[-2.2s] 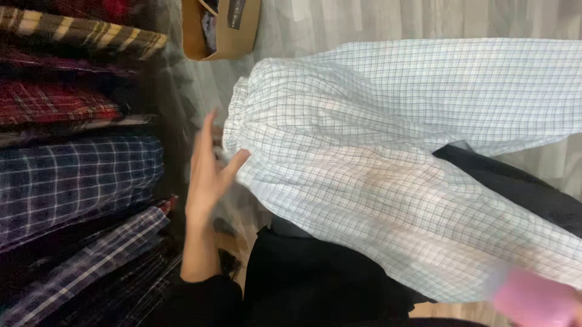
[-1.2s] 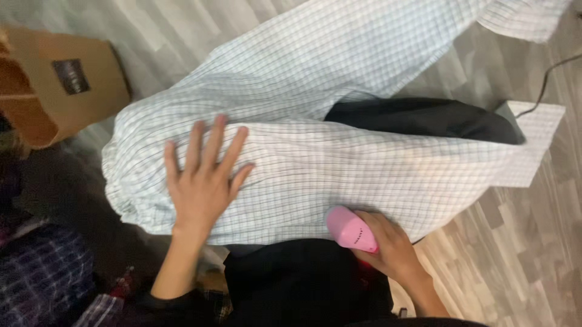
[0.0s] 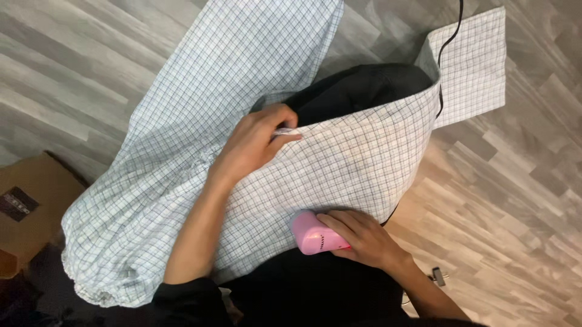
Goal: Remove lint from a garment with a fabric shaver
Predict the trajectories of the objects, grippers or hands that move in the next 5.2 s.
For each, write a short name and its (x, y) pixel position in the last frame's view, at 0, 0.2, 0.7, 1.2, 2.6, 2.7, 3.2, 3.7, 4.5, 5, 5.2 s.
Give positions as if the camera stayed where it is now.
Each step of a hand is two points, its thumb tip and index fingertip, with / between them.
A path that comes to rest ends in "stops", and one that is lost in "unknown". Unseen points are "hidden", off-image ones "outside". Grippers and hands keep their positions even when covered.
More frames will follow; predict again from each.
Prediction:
pink fabric shaver: (317, 234) (319, 235) (379, 204) (389, 192) (461, 189) (477, 189) (480, 186) (475, 182) (438, 172) (390, 163) (342, 168)
white and blue checked pants: (241, 163) (247, 160) (233, 167) (227, 172) stops
left hand: (303, 140)/(292, 135) (294, 133)/(291, 120) (279, 125)/(280, 125) stops
right hand: (327, 253)/(322, 220) (327, 252)/(324, 221) (380, 229)/(394, 195) (386, 222)/(390, 199) (459, 225)/(447, 184) (468, 225)/(474, 181) (468, 218)/(480, 179) (462, 216)/(472, 185) (425, 195)/(449, 165) (382, 188)/(421, 157) (344, 190)/(364, 159)

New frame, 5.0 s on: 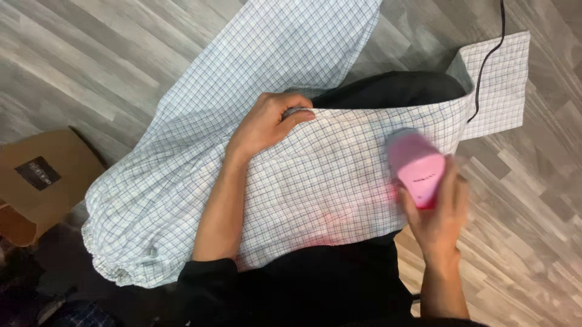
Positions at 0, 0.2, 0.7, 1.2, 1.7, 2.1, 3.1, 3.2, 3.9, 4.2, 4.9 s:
pink fabric shaver: (416, 167) (368, 168) (330, 155) (320, 158) (430, 160) (355, 200) (245, 199) (242, 201) (230, 229) (268, 213) (253, 226)
white and blue checked pants: (259, 159) (259, 160) (259, 159) (261, 157) (260, 156) (258, 158) (239, 156) (223, 161) (208, 183) (219, 178) (248, 155)
left hand: (315, 120)/(316, 116) (316, 121)/(317, 116) (314, 119)/(318, 116) (313, 116)/(317, 115) (312, 116)/(315, 112) (312, 113)/(314, 117) (238, 123)/(237, 115) (223, 137)/(208, 113) (141, 278)/(127, 263) (166, 273)/(143, 264) (168, 272)/(140, 274)
right hand: (405, 192)/(450, 163) (366, 190)/(393, 160) (326, 177)/(349, 148) (317, 180)/(335, 152) (414, 183)/(458, 157) (360, 224)/(368, 195) (256, 223)/(256, 182) (256, 223)/(255, 188) (253, 243)/(234, 217) (285, 230)/(272, 201) (270, 238)/(257, 221)

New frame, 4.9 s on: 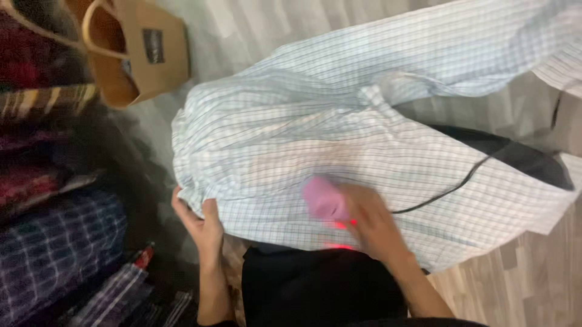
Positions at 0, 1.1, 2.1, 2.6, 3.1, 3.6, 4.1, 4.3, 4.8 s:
pink fabric shaver: (327, 201) (481, 250) (506, 251) (456, 275) (414, 266) (402, 251) (478, 252) (462, 243) (386, 213)
white and blue checked pants: (341, 136) (341, 142) (351, 142) (364, 147) (338, 136) stops
left hand: (212, 202)/(183, 190) (316, 251)/(338, 246) (281, 256)/(283, 255) (303, 276)/(310, 273) (265, 253)/(270, 269) (254, 252)/(254, 254) (263, 244)/(267, 238) (266, 245)/(273, 241) (263, 246)/(271, 243)
right hand: (335, 219)/(339, 198) (465, 272)/(507, 258) (483, 270)/(537, 263) (435, 290)/(480, 293) (401, 284)/(439, 276) (401, 276)/(416, 261) (459, 263)/(507, 269) (444, 256)/(487, 256) (372, 237)/(405, 215)

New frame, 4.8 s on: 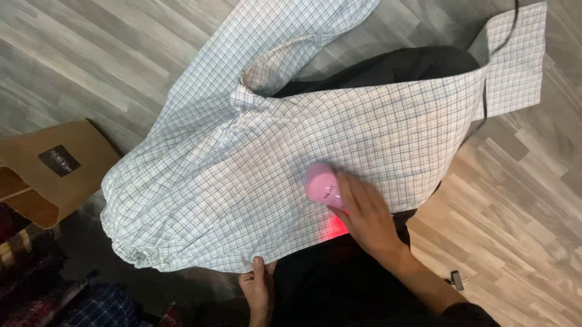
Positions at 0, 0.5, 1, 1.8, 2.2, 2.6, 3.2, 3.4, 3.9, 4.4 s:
pink fabric shaver: (325, 186) (313, 161) (501, 103) (476, 166) (446, 195) (419, 184) (488, 148) (511, 120) (434, 137) (359, 129)
left hand: (257, 263)/(266, 255) (256, 263)/(268, 264) (257, 261)/(263, 255) (254, 261)/(256, 251) (255, 263)/(261, 251) (244, 262)/(241, 241) (250, 264)/(243, 243) (251, 264)/(248, 245) (246, 302)/(262, 296) (284, 115)/(286, 113)
right hand: (328, 213)/(339, 180) (315, 186)/(327, 152) (476, 124)/(547, 104) (461, 189)/(511, 165) (439, 219)/(474, 195) (413, 209)/(449, 190) (467, 171)/(528, 152) (486, 148)/(554, 123) (423, 163)/(466, 131) (357, 153)/(381, 120)

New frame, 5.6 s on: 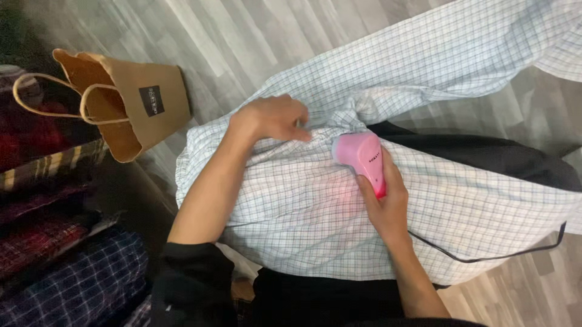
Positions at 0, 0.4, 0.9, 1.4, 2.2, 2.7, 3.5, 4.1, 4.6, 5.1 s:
pink fabric shaver: (362, 157) (341, 158) (318, 158) (280, 195) (388, 164) (466, 184) (441, 173) (378, 168) (426, 180) outside
white and blue checked pants: (332, 159) (327, 148) (326, 147) (326, 146) (331, 149) (343, 146) (351, 155) (354, 155) (362, 153) (359, 155)
left hand: (311, 144)/(303, 132) (307, 125)/(295, 131) (307, 122)/(304, 124) (307, 119)/(302, 121) (303, 121)/(302, 125) (300, 120)/(295, 124) (406, 149)/(401, 146) (408, 129)/(405, 135) (408, 129)/(402, 136) (410, 126)/(399, 136)
right hand: (358, 181)/(383, 149) (342, 182)/(361, 149) (320, 182)/(337, 143) (285, 225)/(297, 187) (375, 181)/(406, 161) (455, 201)/(488, 187) (425, 192)/(470, 179) (364, 190)/(398, 166) (415, 199)/(450, 182) (556, 255)/outside

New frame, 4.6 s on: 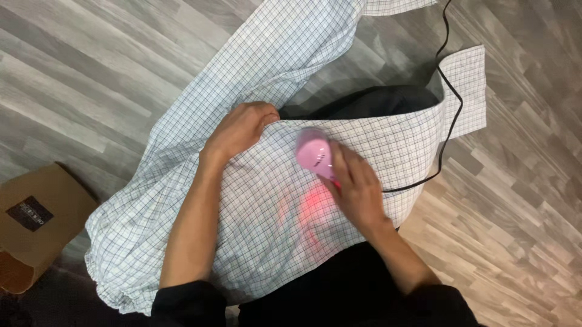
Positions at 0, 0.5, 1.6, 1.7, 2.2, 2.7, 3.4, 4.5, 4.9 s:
pink fabric shaver: (316, 155) (446, 142) (299, 168) (288, 171) (270, 202) (368, 147) (405, 209) (415, 208) (398, 230)
white and blue checked pants: (241, 163) (239, 166) (242, 170) (242, 171) (239, 172) (238, 171) (264, 155) stops
left hand: (278, 121)/(278, 128) (277, 118)/(276, 129) (288, 128)/(283, 130) (286, 128)/(283, 130) (286, 125)/(282, 129) (285, 125)/(284, 124) (280, 121)/(275, 127) (313, 222)/(287, 219) (271, 273)/(295, 256)
right hand: (320, 176)/(331, 149) (436, 167)/(476, 138) (306, 187)/(308, 158) (298, 191)/(299, 160) (281, 226)/(278, 191) (365, 169)/(369, 148) (404, 228)/(418, 214) (406, 227)/(433, 219) (398, 244)/(417, 237)

